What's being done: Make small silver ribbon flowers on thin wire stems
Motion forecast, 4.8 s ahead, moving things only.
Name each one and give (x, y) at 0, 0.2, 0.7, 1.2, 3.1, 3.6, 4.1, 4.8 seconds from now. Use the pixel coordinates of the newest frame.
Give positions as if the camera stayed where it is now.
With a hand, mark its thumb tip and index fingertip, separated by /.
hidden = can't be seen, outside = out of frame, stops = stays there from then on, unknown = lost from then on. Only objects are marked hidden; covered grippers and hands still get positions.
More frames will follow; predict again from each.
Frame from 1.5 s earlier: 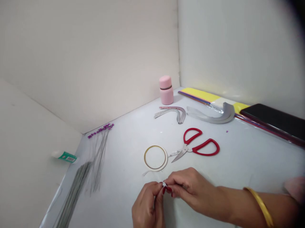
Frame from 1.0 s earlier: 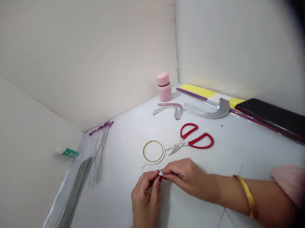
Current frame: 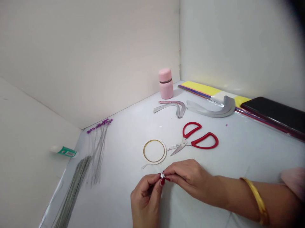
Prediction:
small silver ribbon flower: (163, 175) (163, 176) (160, 176) (161, 181) (150, 170) stops
single thin wire stem: (230, 215) (230, 215) (230, 215) (230, 215) (230, 215) (230, 215) (230, 215) (238, 208)
left hand: (163, 181)/(163, 179) (161, 182)/(164, 180) (161, 179)/(164, 177) (158, 186)/(163, 183) (151, 172)/(153, 170) (152, 172)/(153, 170) (154, 174)/(153, 169) (155, 176)/(153, 170)
right hand: (169, 175)/(164, 178) (169, 177)/(165, 180) (170, 180)/(163, 180) (164, 182)/(164, 187) unknown

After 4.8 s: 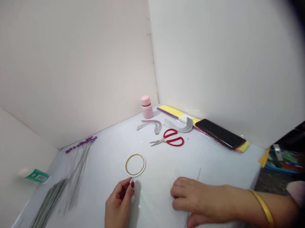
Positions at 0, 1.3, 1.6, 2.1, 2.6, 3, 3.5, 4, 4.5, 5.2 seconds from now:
small silver ribbon flower: (132, 181) (143, 169) (146, 165) stops
single thin wire stem: (192, 199) (178, 164) stops
left hand: (134, 184)/(133, 181) (142, 176)/(143, 168) (146, 171)/(148, 166) (144, 170)/(146, 165) (144, 171)/(147, 166) (143, 172)/(147, 166) (144, 170)/(144, 167) (144, 172)/(145, 166) (144, 171)/(145, 166) (144, 170)/(148, 166)
right hand: (185, 220)/(180, 205) (143, 164)/(144, 175) (147, 159)/(149, 171) (146, 159)/(148, 169) (146, 163)/(148, 172) (145, 162)/(148, 172) (146, 164)/(143, 167) (145, 163)/(144, 170) (145, 163)/(144, 169) (148, 167)/(148, 173)

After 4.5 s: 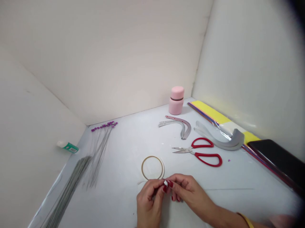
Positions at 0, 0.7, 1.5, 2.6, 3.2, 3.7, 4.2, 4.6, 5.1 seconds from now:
small silver ribbon flower: (166, 183) (166, 184) (166, 185) (167, 183) (166, 181) (166, 183) (166, 181) (155, 183) (139, 172)
single thin wire stem: (208, 189) (208, 189) (208, 189) (208, 189) (208, 189) (208, 189) (208, 189) (205, 192) (221, 212)
left hand: (163, 188)/(166, 184) (164, 188)/(170, 186) (163, 186)/(170, 185) (163, 187)/(169, 188) (163, 186)/(168, 182) (163, 188)/(168, 187) (166, 186)/(167, 180) (156, 184)/(156, 182) (140, 175)/(142, 175)
right hand: (168, 182)/(164, 185) (169, 186)/(168, 192) (169, 184)/(168, 191) (170, 185)/(166, 187) (170, 183)/(165, 184) (171, 185)/(168, 188) (171, 184)/(165, 183) (173, 194)/(173, 192) (173, 188)/(173, 192)

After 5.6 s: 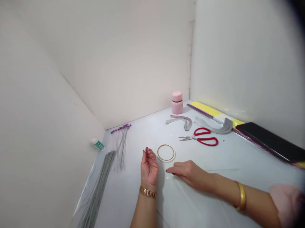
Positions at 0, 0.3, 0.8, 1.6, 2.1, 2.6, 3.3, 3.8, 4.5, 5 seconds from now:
small silver ribbon flower: (145, 150) (141, 149) (148, 150) (154, 151) (152, 151) (149, 151) (151, 152) (153, 152) (158, 150) (160, 151)
thin roll of tape: (166, 153) (166, 153) (166, 153) (166, 153) (166, 153) (166, 154) (167, 145) (167, 145) (169, 151) (170, 151)
single thin wire stem: (206, 170) (206, 170) (218, 139) (208, 155) (188, 153) stops
left hand: (147, 153)/(147, 149) (142, 152)/(143, 149) (149, 154)/(149, 150) (155, 152)/(154, 150) (151, 152)/(151, 149) (148, 150)/(147, 149) (150, 154)/(150, 150) (151, 155)/(151, 152) (156, 150)/(156, 149) (158, 151)/(159, 149)
right hand: (175, 175)/(167, 176) (180, 171)/(175, 175) (190, 155)/(192, 161) (175, 153)/(173, 157) (173, 159)/(173, 160) (161, 162)/(160, 159) (166, 145)/(163, 144) (165, 146)/(164, 146) (165, 146)/(163, 148) (165, 147)/(164, 149)

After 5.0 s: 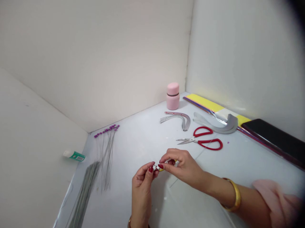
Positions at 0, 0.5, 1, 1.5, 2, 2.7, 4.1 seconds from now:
left hand: (152, 167)/(152, 163) (152, 167)/(153, 165) (152, 168)/(152, 164) (154, 168)/(153, 164) (154, 168)/(154, 164) (153, 167)/(155, 165) (156, 167)/(158, 166)

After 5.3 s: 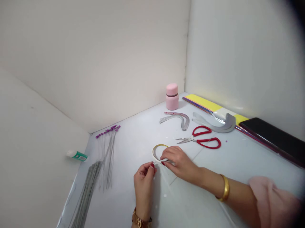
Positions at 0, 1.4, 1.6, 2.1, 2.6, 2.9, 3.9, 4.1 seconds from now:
red-handled scissors: (200, 138) (200, 136) (198, 135) (198, 136) (199, 177) (191, 180) (180, 179) (180, 179)
right hand: (165, 162)/(163, 162) (211, 141)/(193, 136) (209, 141)/(192, 134) (207, 137)/(192, 133) (203, 189)/(188, 179) (197, 196)/(177, 187) (181, 188)/(180, 186) (181, 183)/(180, 184)

